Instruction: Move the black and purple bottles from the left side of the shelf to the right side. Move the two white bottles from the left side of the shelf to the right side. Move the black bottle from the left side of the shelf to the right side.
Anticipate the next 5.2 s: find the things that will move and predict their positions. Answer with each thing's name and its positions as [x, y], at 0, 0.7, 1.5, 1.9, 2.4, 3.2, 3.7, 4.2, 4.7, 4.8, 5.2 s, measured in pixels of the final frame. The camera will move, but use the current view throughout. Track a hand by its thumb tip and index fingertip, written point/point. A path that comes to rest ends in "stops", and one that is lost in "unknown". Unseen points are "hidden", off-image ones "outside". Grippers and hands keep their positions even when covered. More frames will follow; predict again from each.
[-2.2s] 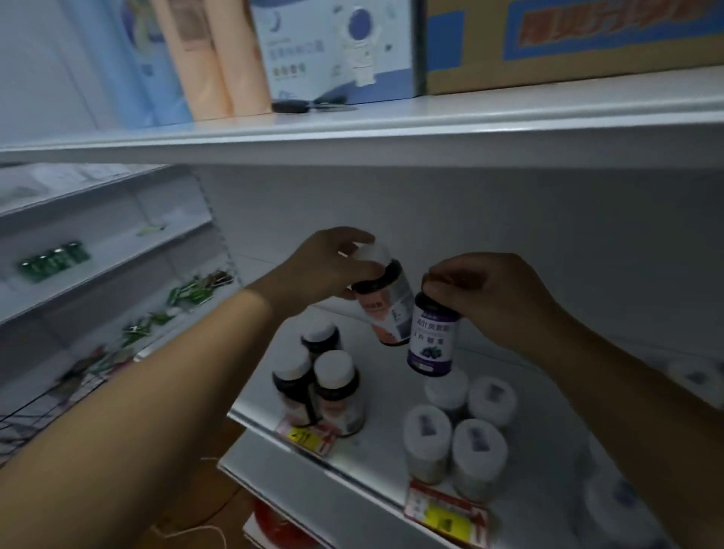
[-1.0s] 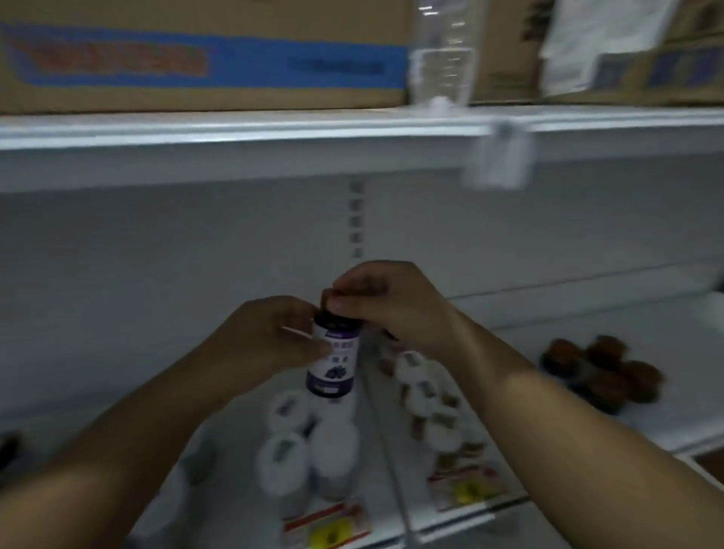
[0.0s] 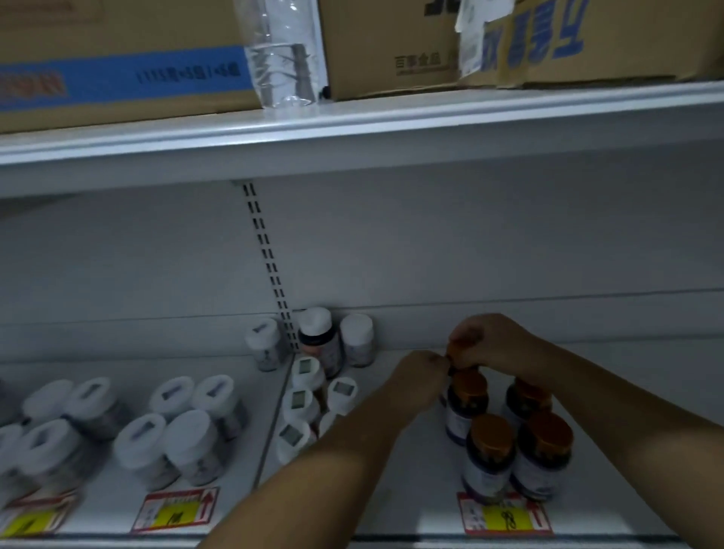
black bottle with white cap: [319, 341] [319, 341] [319, 341] [319, 341] [319, 341] [319, 341] [319, 341] [319, 341] [310, 342] [311, 341] [144, 307]
white bottle with gold label: [358, 340] [338, 335] [85, 373] [2, 390] [93, 385] [72, 381] [77, 346] [86, 358] [93, 369] stops
white bottle with gray label: [267, 343] [262, 342] [69, 369] outside [54, 382] [24, 383] outside outside [190, 357] [192, 356] hidden
left hand: [446, 361]/[451, 378] [262, 349]/[264, 317] [102, 325]/[134, 333] [25, 348]/[78, 351] [105, 342]/[130, 340] [76, 342]/[104, 340] outside outside [212, 362]/[206, 354] [214, 366]/[215, 348] [159, 348]/[150, 303]
right hand: [449, 363]/[445, 346] [350, 345]/[363, 320] [150, 334]/[178, 316] [72, 352]/[110, 330] [126, 354]/[173, 335] [90, 355]/[134, 322] [67, 347]/[91, 324] [104, 330]/[130, 319] [292, 317]/[318, 301] [297, 332]/[315, 309] [136, 288]/[140, 270]

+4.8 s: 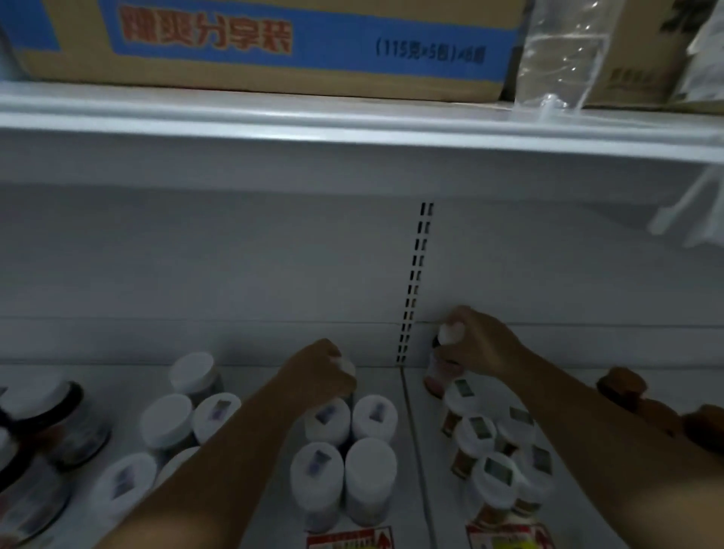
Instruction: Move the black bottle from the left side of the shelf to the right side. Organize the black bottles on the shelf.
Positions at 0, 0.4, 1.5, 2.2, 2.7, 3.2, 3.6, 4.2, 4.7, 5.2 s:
black bottle with white cap: [57, 419] [57, 419] [57, 419] [55, 403] [55, 403] [45, 399] [62, 398] [44, 398] [56, 398] [63, 404]
black bottle with white cap: [446, 358] [358, 320] [16, 370] outside outside outside [6, 364] outside [1, 364] [10, 363]
black bottle with white cap: [23, 487] [23, 487] [23, 487] [4, 484] [16, 478] [10, 477] [25, 478] [11, 475] [12, 480] [4, 478]
white bottle with gray label: [344, 372] hidden hidden [334, 389] stops
left hand: [353, 382]/[341, 361] [374, 369]/[338, 312] outside outside/[15, 375] outside outside outside outside outside/[6, 396] outside/[13, 394]
right hand: [436, 348]/[446, 323] [355, 297]/[359, 275] [2, 365]/[5, 347] [30, 384]/[33, 373] [28, 418]/[39, 398] outside/[33, 399] [27, 428]/[52, 399] outside/[23, 429] [31, 400]/[32, 383] outside/[10, 344]

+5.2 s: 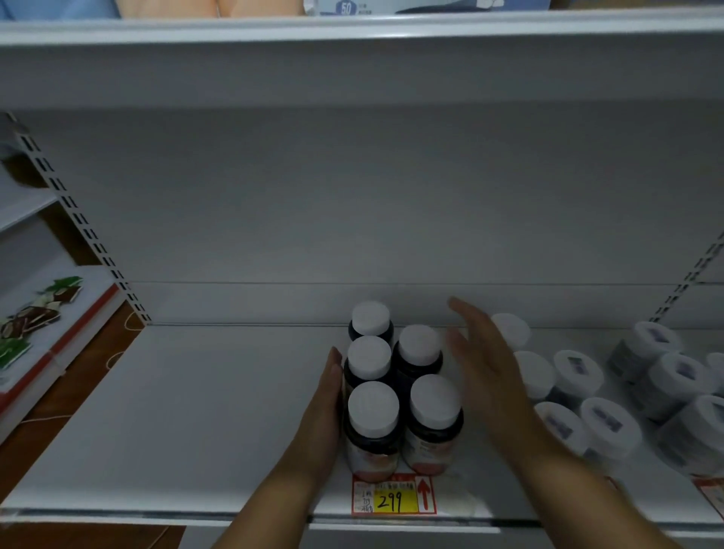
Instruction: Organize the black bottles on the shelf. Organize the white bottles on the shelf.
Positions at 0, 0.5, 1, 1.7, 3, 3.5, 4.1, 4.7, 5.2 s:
white bottle with gray label: [644, 350] [644, 350] [644, 350] [644, 350] [644, 350] [664, 341] [627, 340] [637, 342] [637, 342]
white bottle with gray label: [672, 385] [672, 385] [672, 385] [672, 385] [672, 385] [673, 377] [677, 377] [686, 379] [686, 379]
left hand: [343, 360]/[365, 350] [357, 329]/[375, 321] [564, 438]/[555, 392] [537, 372]/[531, 363] [663, 379]/[634, 355] outside/[693, 368] [683, 358]/[706, 361] outside outside
right hand: [451, 326]/[443, 303] [361, 315]/[353, 296] [702, 313]/[666, 308] [617, 364]/[609, 341] outside outside [655, 331]/[634, 335] outside outside

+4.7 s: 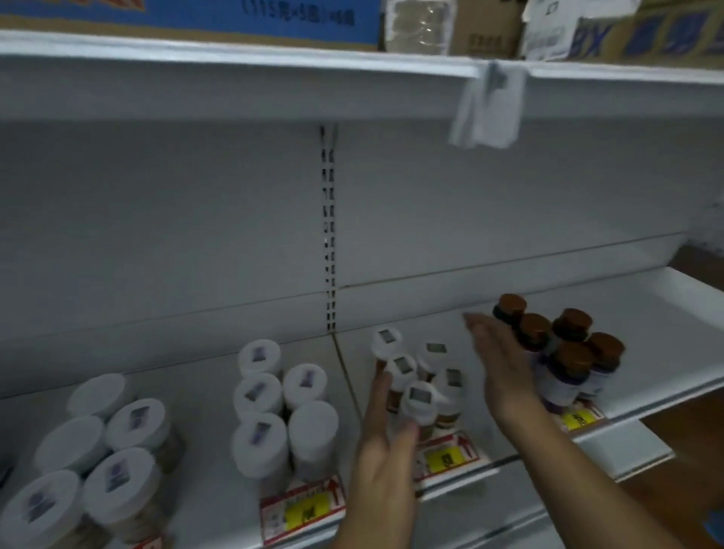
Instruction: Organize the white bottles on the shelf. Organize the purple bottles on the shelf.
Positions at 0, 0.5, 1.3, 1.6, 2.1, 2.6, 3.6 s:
purple bottle with orange cap: [570, 329] [570, 329] [570, 329] [570, 329] [570, 329] [570, 329] [553, 326]
left hand: [408, 406]/[402, 369] [412, 374]/[397, 346] [441, 389]/[398, 347] [425, 377]/[397, 352] [408, 381]/[375, 349] [548, 345]/[520, 328] [540, 332]/[524, 321]
right hand: [475, 325]/[461, 313] [442, 356]/[423, 350] [445, 351]/[428, 344] [399, 309]/[390, 298] [414, 305]/[400, 288] [616, 320]/[590, 309] [578, 322]/[557, 320]

